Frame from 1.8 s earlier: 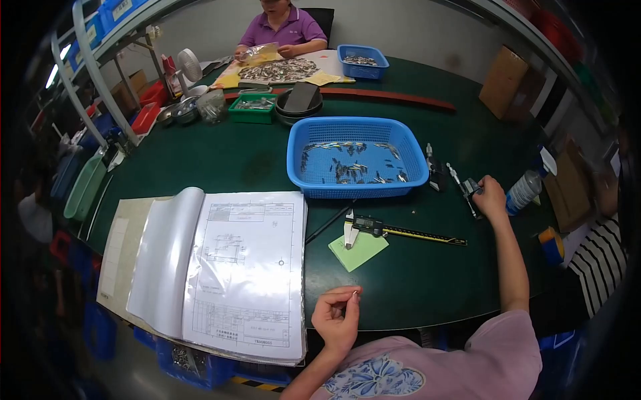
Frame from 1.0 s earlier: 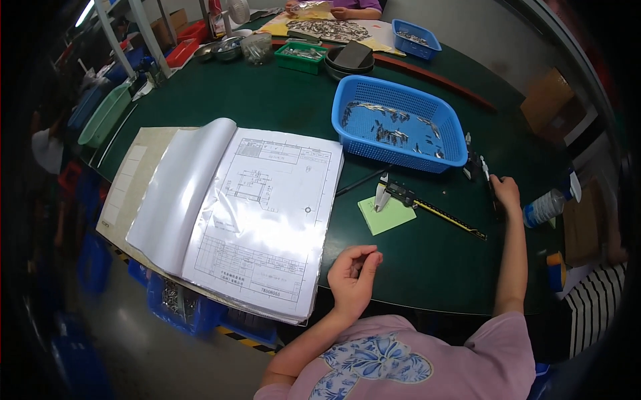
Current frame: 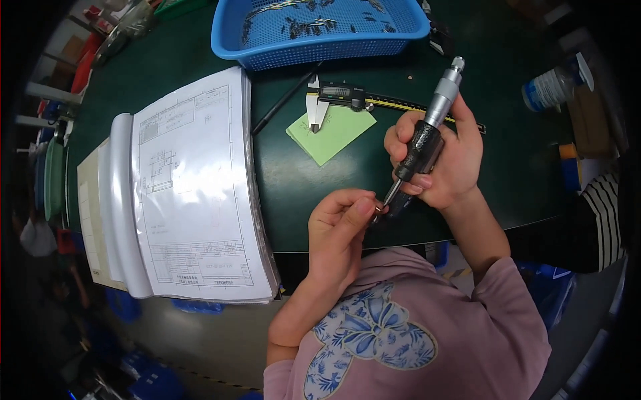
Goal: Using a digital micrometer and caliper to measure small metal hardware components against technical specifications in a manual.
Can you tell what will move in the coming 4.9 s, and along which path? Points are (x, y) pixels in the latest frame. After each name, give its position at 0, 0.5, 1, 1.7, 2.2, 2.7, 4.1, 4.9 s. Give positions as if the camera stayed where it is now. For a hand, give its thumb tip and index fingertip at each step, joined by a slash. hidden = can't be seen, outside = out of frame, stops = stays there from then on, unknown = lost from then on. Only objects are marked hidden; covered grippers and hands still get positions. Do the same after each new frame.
black and silver digital micrometer: (423, 147) (420, 151) (417, 152) (414, 151) (407, 148) (432, 154) (423, 156) (419, 158)
small metal pin: (379, 208) (377, 211) (375, 213) (369, 208) (361, 202) (383, 199) (377, 205) (373, 209)
left hand: (364, 203)/(369, 194) (363, 208)/(368, 199) (364, 208)/(369, 199) (360, 206)/(365, 195) (354, 204)/(353, 187) (385, 208)/(374, 189) (362, 200)/(371, 191) (362, 202)/(368, 195)
right hand: (459, 93)/(409, 133) (461, 95)/(405, 135) (451, 95)/(401, 139) (449, 95)/(393, 138) (446, 96)/(385, 134) (480, 108)/(420, 140) (454, 109)/(410, 136) (456, 107)/(404, 142)

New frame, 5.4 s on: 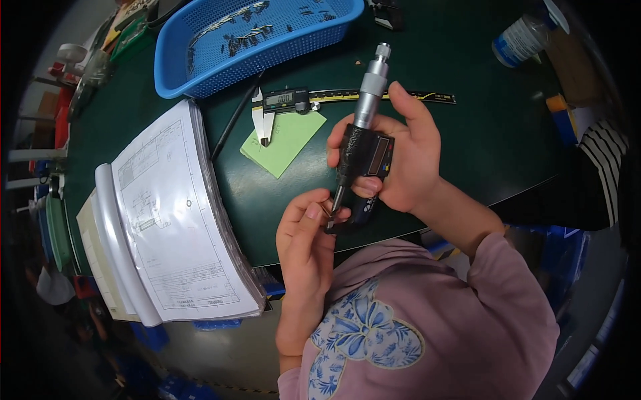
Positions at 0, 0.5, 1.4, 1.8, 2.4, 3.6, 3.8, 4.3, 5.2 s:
black and silver digital micrometer: (363, 150) (366, 150) (394, 152) (391, 149) (384, 146) (381, 141) (377, 142) (376, 143) (365, 146)
small metal pin: (327, 210) (333, 213) (182, 54) hidden hidden hidden hidden hidden hidden
left hand: (310, 207)/(323, 192) (318, 206)/(325, 197) (180, 66)/(178, 53) (268, 68)/(252, 57) (217, 47)/(211, 45) (226, 34)/(228, 29) (222, 43)/(224, 41) (217, 44)/(214, 43) (221, 204)/(230, 209)
right hand: (401, 84)/(339, 140) (397, 83)/(347, 144) (437, 101)/(379, 138) (427, 110)/(370, 144) (417, 107)/(364, 138) (410, 111)/(359, 133) (404, 111)/(355, 133) (402, 113)/(354, 133) (388, 95)/(344, 130)

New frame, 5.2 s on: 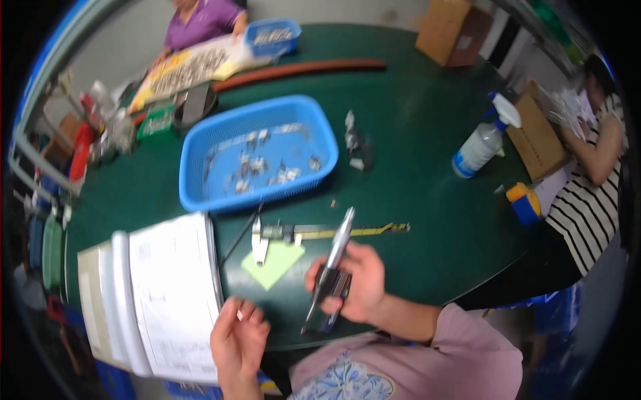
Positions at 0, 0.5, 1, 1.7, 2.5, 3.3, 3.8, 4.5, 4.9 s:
black and silver digital micrometer: (330, 279) (342, 275) (341, 278) (340, 281) (327, 276) (344, 272) (346, 272) (338, 281) (336, 283)
small metal pin: (239, 315) (314, 323) (314, 322) (315, 324) (300, 315) (320, 310) (309, 309) (311, 324) (314, 323)
left hand: (228, 304)/(234, 309) (302, 316)/(308, 319) (305, 315)/(313, 318) (305, 318)/(312, 318) (308, 321)/(296, 308) (323, 314)/(310, 302) (300, 308)/(305, 308) (302, 319)/(309, 324) (305, 319)/(311, 326)
right hand: (351, 242)/(317, 267) (363, 231)/(326, 265) (363, 232)/(325, 270) (369, 233)/(324, 277) (353, 231)/(310, 268) (375, 228)/(331, 262) (379, 229)/(332, 259) (361, 237)/(322, 271) (363, 234)/(320, 274)

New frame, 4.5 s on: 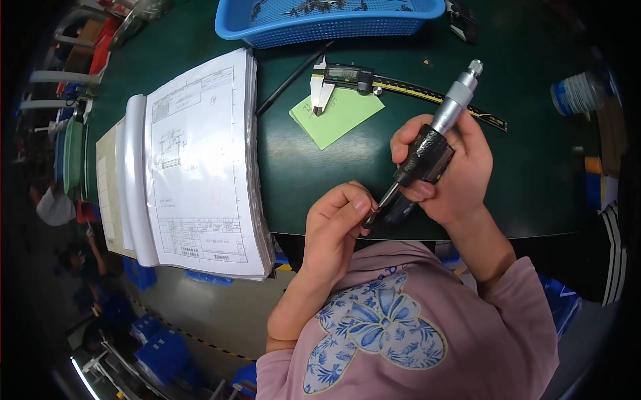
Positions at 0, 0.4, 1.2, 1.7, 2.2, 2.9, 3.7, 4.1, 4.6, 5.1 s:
black and silver digital micrometer: (425, 155) (425, 155) (430, 151) (432, 154) (433, 136) (418, 151) (419, 152) (415, 150) (503, 86) (493, 39)
small metal pin: (372, 210) (376, 209) (371, 208) (366, 211) (355, 206) (386, 202) (372, 206) (366, 204) hidden hidden
left hand: (361, 200)/(369, 209) (365, 201)/(370, 212) (360, 199)/(369, 210) (354, 201)/(370, 205) (341, 190)/(356, 194) (375, 193)/(386, 202) (355, 198)/(367, 195) (354, 197)/(365, 195) (349, 201)/(360, 184) (333, 201)/(340, 202)
right hand: (463, 106)/(410, 132) (468, 101)/(406, 135) (468, 98)/(405, 135) (465, 102)/(402, 138) (445, 93)/(385, 130) (458, 98)/(416, 122) (454, 100)/(416, 123) (448, 100)/(414, 123) (531, 62)/(495, 41) (495, 13)/(493, 24)

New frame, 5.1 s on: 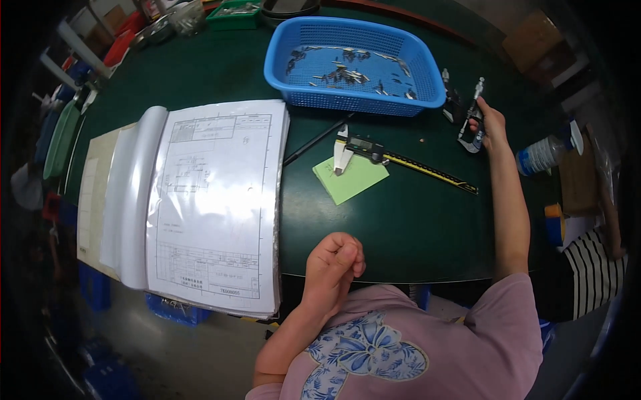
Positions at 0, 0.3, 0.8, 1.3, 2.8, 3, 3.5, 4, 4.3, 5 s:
black and silver digital micrometer: (473, 119) (477, 121) (480, 117) (478, 122) (470, 135) stops
digital caliper with black and yellow scale: (388, 157) (388, 157) (388, 157) (388, 157) (392, 157) (394, 158) (413, 215) (415, 200) (412, 206) (412, 207)
small metal pin: hidden hidden hidden hidden hidden hidden (360, 236) (346, 239) (343, 243) (347, 245)
left hand: (348, 244)/(352, 247) (367, 241)/(370, 237) (357, 241)/(362, 231) (364, 250)/(364, 238) (358, 245)/(362, 235) (357, 245)/(361, 235) (345, 241)/(349, 228) (339, 246)/(341, 233) (341, 249)/(343, 238) (344, 251)/(347, 243)
right hand: (478, 96)/(474, 106) (470, 103)/(478, 108) (480, 104)/(484, 107) (481, 108)/(485, 110) (394, 161)/(395, 140) (395, 160)/(396, 138) (410, 218)/(424, 172) (403, 216)/(419, 186) (404, 215)/(416, 186) (401, 218)/(422, 195)

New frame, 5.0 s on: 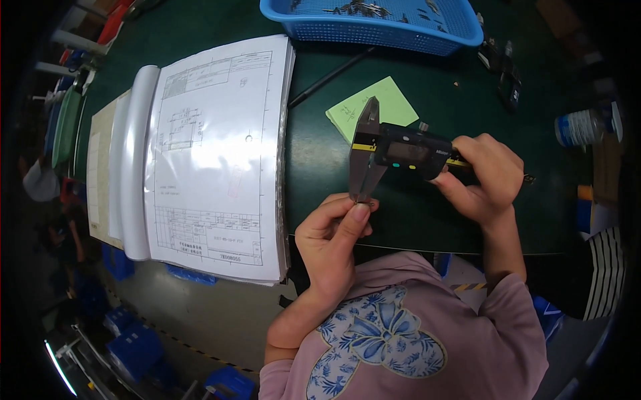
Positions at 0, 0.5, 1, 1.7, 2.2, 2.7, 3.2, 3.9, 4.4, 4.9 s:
digital caliper with black and yellow scale: (446, 160) (444, 158) (445, 159) (444, 159) (444, 159) (442, 162) (442, 160) (445, 156) (468, 161) (460, 146)
small metal pin: (364, 202) (356, 203) (344, 202) (344, 203) (343, 204) (343, 204) (343, 205) (342, 200) (356, 158) (359, 157)
left hand: (360, 210)/(364, 200) (354, 211)/(357, 198) (338, 209)/(344, 190) (337, 210)/(340, 193) (338, 211)/(341, 195) (338, 211)/(341, 195) (339, 212)/(340, 195) (336, 207)/(339, 191) (355, 161)/(355, 155) (363, 161)/(363, 153)

